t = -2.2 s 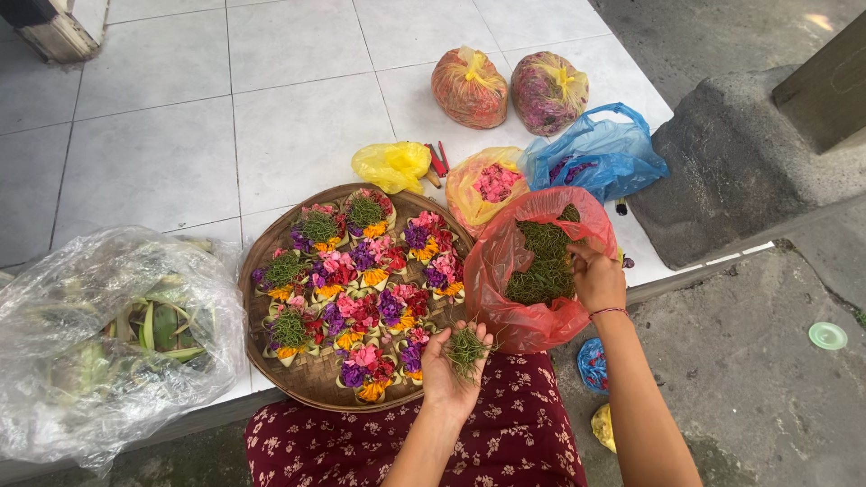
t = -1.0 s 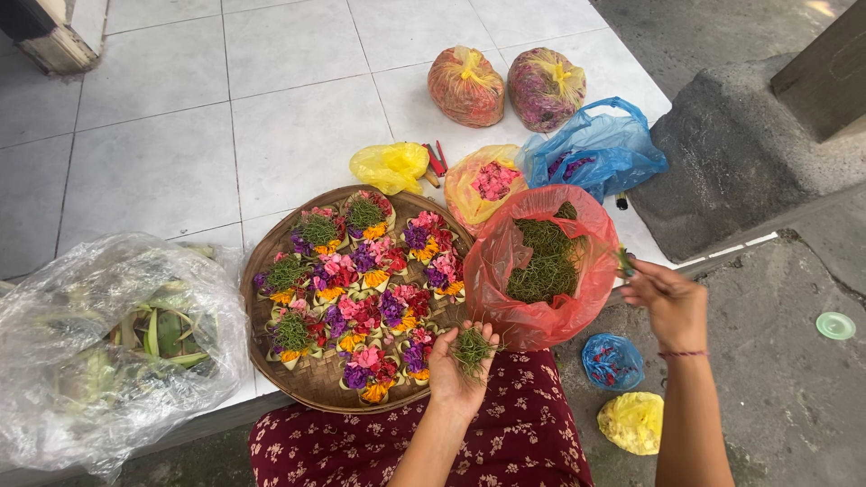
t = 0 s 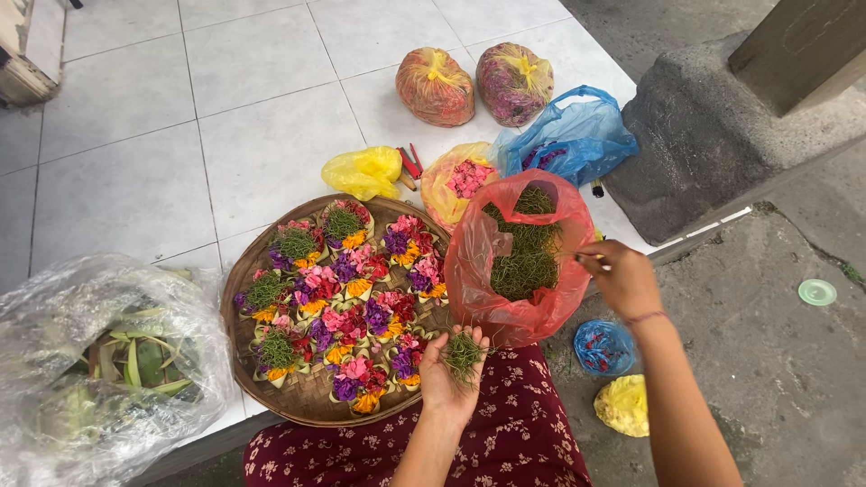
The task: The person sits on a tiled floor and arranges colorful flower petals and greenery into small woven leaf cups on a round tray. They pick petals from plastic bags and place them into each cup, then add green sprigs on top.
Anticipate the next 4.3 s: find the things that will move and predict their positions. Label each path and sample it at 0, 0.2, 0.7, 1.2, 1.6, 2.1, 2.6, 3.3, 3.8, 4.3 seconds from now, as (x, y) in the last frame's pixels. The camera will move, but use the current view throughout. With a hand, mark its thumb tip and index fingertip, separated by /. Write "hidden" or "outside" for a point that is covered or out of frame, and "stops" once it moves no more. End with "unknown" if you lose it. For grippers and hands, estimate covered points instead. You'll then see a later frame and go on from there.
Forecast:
handful of shredded green leaves: (461, 356) (465, 356) (462, 358) (465, 360) (470, 360) (459, 359) (467, 355) (519, 279) (507, 279) (504, 277)
red plastic bag of shredded greens: (520, 260) (520, 260) (515, 262) (517, 258) (517, 258) (517, 258) (524, 263) (525, 262) (529, 267) (529, 245)
left hand: (444, 336)/(457, 331) (446, 335)/(460, 331) (443, 338)/(457, 334) (447, 339)/(461, 334) (453, 338)/(466, 334) (442, 339)/(455, 335) (450, 335)/(463, 330) (512, 260)/(520, 256) (500, 263)/(502, 258) (452, 273)/(496, 271)
right hand: (583, 260)/(578, 249) (649, 305)/(651, 280) (553, 249)/(546, 249) (584, 268)/(576, 257) (550, 283)/(548, 255) (521, 234)/(541, 222) (528, 254)/(543, 239) (540, 290)/(538, 262) (584, 257)/(582, 240) (535, 277)/(524, 256)

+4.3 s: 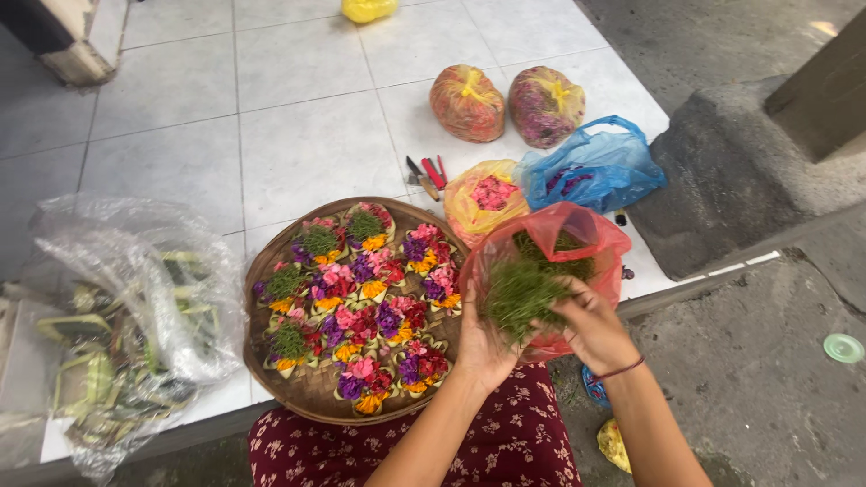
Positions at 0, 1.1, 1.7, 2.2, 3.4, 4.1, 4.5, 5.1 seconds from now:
handful of shredded green leaves: (521, 298) (353, 329) (287, 329) (281, 330) (309, 334) (298, 345) (328, 352) (292, 362)
small tuft of shredded greens: hidden hidden (332, 278) (319, 269) (305, 268) stops
small tuft of shredded greens: hidden hidden hidden hidden (329, 332) (324, 317) (311, 312) (311, 312)
left hand: (470, 288)/(513, 291) (350, 320)/(358, 316) (282, 322)/(284, 316) (275, 326)/(273, 321) (293, 334)/(301, 324) (286, 346)/(294, 337) (311, 340)/(322, 334) (271, 366)/(278, 355)
right hand: (553, 301)/(544, 279) (364, 337)/(361, 321) (350, 282)/(354, 273) (337, 274)/(331, 259) (354, 335)/(351, 327) (344, 320)/(341, 308) (327, 369)/(317, 337) (371, 363)/(366, 352)

